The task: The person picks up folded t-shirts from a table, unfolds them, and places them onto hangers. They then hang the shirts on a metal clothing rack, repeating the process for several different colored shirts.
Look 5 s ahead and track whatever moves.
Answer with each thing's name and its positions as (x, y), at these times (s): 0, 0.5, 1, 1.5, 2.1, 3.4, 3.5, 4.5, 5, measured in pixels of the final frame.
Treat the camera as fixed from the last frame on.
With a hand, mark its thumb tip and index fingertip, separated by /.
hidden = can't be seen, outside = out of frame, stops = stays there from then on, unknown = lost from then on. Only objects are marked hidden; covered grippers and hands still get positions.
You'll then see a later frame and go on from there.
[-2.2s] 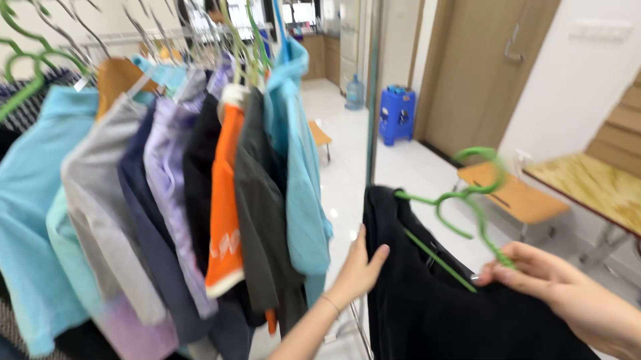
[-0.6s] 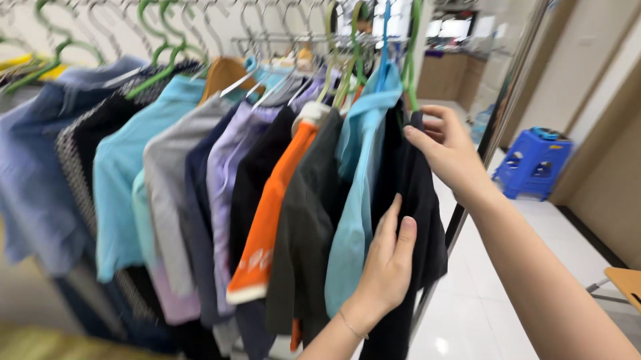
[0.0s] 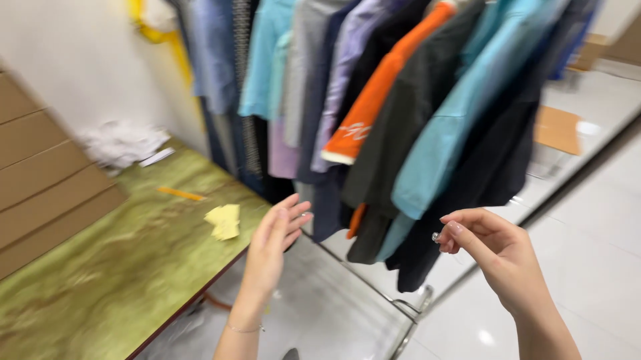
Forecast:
yellow polo shirt: hidden outside outside outside outside (60, 292) (129, 286) outside outside
left hand: (284, 213)/(299, 198) (16, 321)/(49, 293) outside outside outside (50, 344)/(52, 296) (116, 329)/(122, 292) (330, 303)/(331, 296) (352, 322)/(367, 291)
right hand: (453, 226)/(443, 225) (245, 222)/(239, 224) (49, 253)/(47, 258) outside outside (112, 303)/(125, 298) (174, 293)/(199, 282) outside outside

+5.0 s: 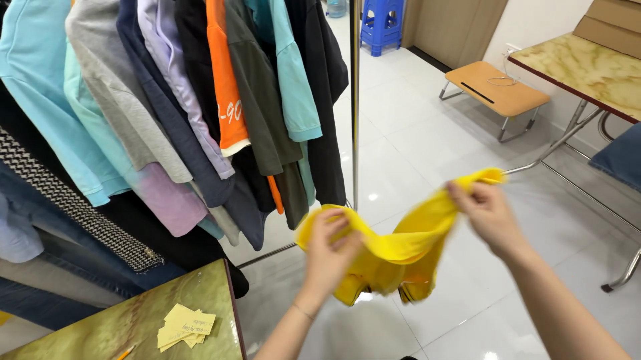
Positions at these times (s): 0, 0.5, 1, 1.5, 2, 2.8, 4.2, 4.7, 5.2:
yellow polo shirt: (396, 255) (387, 210) (361, 242) (470, 247) (490, 179) (508, 79) (366, 61) (320, 96) (295, 138)
left hand: (366, 240)/(347, 219) (410, 197)/(399, 186) (369, 167)/(356, 167) (438, 207)/(434, 213) (458, 142)/(453, 141) (483, 98)/(477, 95) (349, 105)/(340, 99) (329, 127)/(326, 128) (319, 157)/(312, 158)
right hand: (448, 188)/(449, 206) (441, 288)/(450, 260) (460, 251)/(454, 247) (481, 209)/(473, 194) (507, 180)/(497, 182) (490, 89)/(486, 96) (371, 76)/(366, 82) (340, 109)/(338, 119) (325, 153)/(328, 154)

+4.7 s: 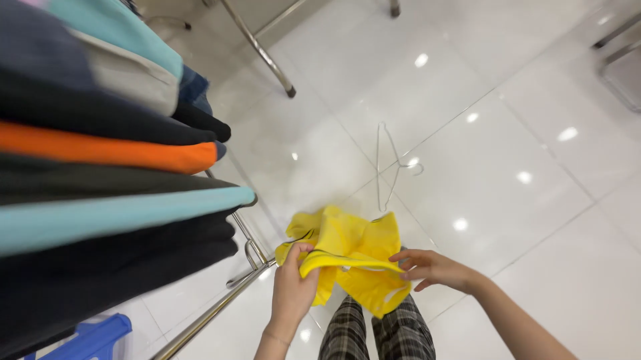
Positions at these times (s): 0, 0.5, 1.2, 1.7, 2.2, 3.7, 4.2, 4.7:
yellow polo shirt: (351, 255) (324, 190) (334, 180) (348, 159) (360, 155) outside outside outside
silver wire hanger: (391, 167) (391, 167) (391, 170) (440, 146) (471, 186) outside outside outside
left hand: (315, 266)/(316, 256) (332, 214)/(328, 201) (340, 192)/(334, 183) (332, 160)/(325, 160) (319, 175)/(310, 149) unknown
right hand: (402, 275)/(389, 263) (401, 201)/(403, 205) (399, 191)/(402, 195) (455, 181)/(438, 164) (511, 217)/(486, 208) outside outside outside

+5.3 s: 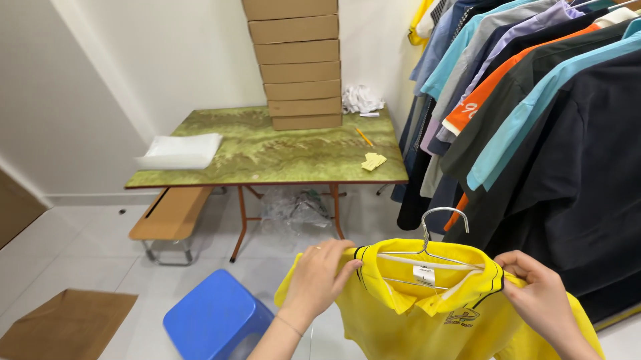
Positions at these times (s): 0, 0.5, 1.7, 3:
yellow polo shirt: (426, 310) (385, 215) (604, 167) hidden
silver wire hanger: (426, 258) (408, 185) outside hidden
left hand: (357, 260)/(348, 250) (350, 168)/(344, 173) outside (337, 183)/(341, 182)
right hand: (497, 277)/(492, 269) (464, 216)/(452, 206) outside (378, 171)/(374, 170)

